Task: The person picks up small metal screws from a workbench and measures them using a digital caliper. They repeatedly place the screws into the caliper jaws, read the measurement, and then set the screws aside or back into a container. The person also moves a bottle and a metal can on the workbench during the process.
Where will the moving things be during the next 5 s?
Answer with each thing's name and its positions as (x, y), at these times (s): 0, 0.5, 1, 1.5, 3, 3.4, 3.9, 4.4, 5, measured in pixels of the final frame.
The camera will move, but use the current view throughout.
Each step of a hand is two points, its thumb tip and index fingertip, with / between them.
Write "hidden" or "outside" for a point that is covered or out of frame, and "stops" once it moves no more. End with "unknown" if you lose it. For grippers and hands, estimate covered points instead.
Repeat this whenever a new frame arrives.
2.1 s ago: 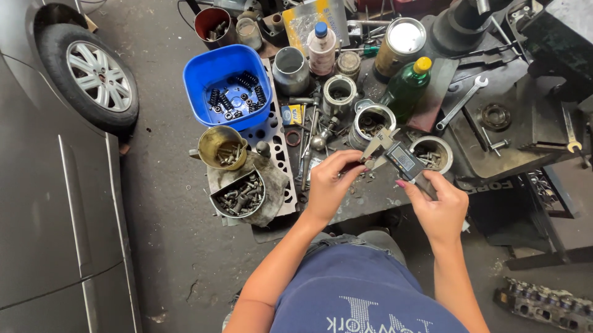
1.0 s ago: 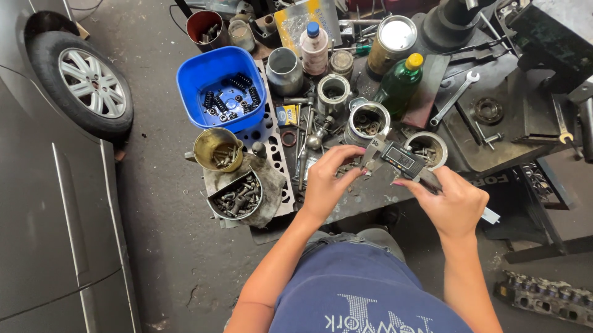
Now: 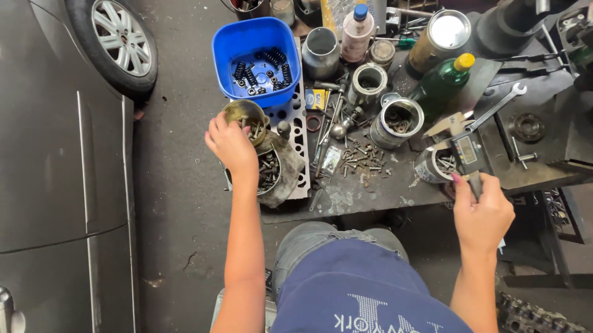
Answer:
digital caliper: (466, 154) (489, 170) (499, 179) (524, 169) (543, 168) (546, 171) (547, 171) (546, 172) (521, 169)
left hand: (246, 129)/(239, 130) (354, 156)/(349, 154) (349, 158)/(351, 158) (456, 165)/(457, 158) (470, 160)/(465, 154) (376, 172)/(372, 166) (457, 162)/(454, 153) (380, 152)/(378, 153) (357, 137)/(363, 130)
right hand: (457, 176)/(477, 181) (476, 191)/(493, 200) (486, 200)/(503, 209) (513, 191)/(533, 199) (533, 190)/(555, 197) (536, 194)/(555, 201) (538, 194)/(557, 201) (537, 194)/(555, 202) (514, 192)/(525, 196)

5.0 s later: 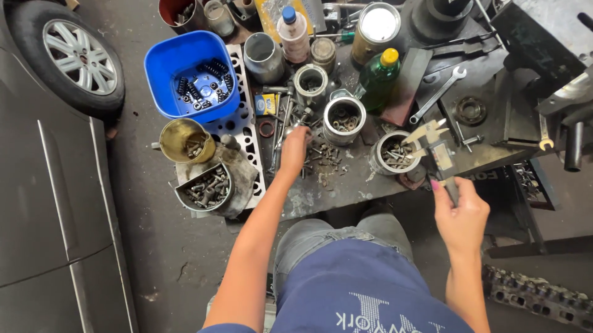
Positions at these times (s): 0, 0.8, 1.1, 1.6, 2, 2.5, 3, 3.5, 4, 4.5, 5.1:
digital caliper: (442, 160) (368, 157) (366, 158) (367, 163) (365, 166) (443, 157) (449, 165) (457, 166) (448, 160) (438, 168) (455, 170)
small metal screw: hidden (330, 157) (324, 159) (330, 167) (323, 170) hidden hidden hidden hidden hidden hidden
left hand: (304, 140)/(309, 132) (333, 161)/(331, 154) (327, 163)/(327, 156) (319, 175)/(318, 160) (327, 173)/(327, 165) (385, 161)/(385, 156) (312, 145)/(312, 140) (321, 141)/(321, 139) (386, 160)/(398, 151) (308, 154)/(305, 152) (408, 163)/(409, 153)
right hand: (437, 184)/(449, 186) (367, 178)/(384, 178) (364, 178)/(389, 179) (363, 183)/(397, 184) (362, 187)/(395, 188) (436, 180)/(450, 187) (440, 186)/(455, 194) (449, 188)/(465, 197) (442, 181)/(459, 188) (432, 189)/(449, 197) (446, 192)/(463, 200)

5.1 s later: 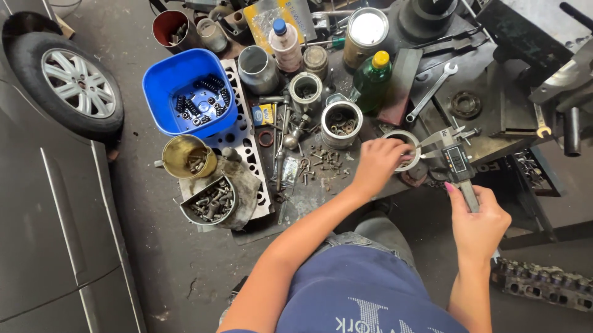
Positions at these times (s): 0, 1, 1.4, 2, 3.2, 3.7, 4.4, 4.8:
digital caliper: (458, 163) (454, 168) (463, 167) (447, 164) (366, 161) (367, 167) (381, 167) (457, 150)
small metal screw: hidden hidden hidden hidden (332, 162) (331, 170) (342, 170) hidden
left hand: (411, 159)/(411, 149) (371, 166)/(368, 158) (370, 168)/(367, 161) (301, 172)/(308, 167) (333, 167)/(330, 160) (336, 176)/(334, 162) (344, 175)/(344, 168) (401, 162)/(399, 144)
right hand: (451, 185)/(469, 192) (450, 190)/(467, 197) (456, 189)/(472, 196) (443, 186)/(460, 193) (366, 184)/(382, 184) (368, 186)/(395, 189) (383, 189)/(404, 193) (450, 170)/(461, 182)

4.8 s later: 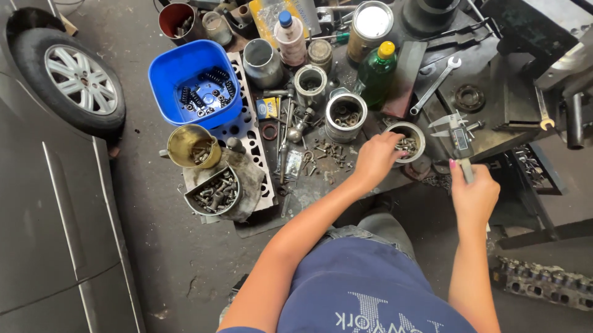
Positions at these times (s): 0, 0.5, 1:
digital caliper: (461, 142) (452, 128) (451, 124)
left hand: (405, 153)/(403, 135) (317, 169)/(309, 172) (320, 166)/(310, 167)
right hand: (454, 162)/(465, 174) (452, 148)/(464, 147) (461, 150)/(471, 147)

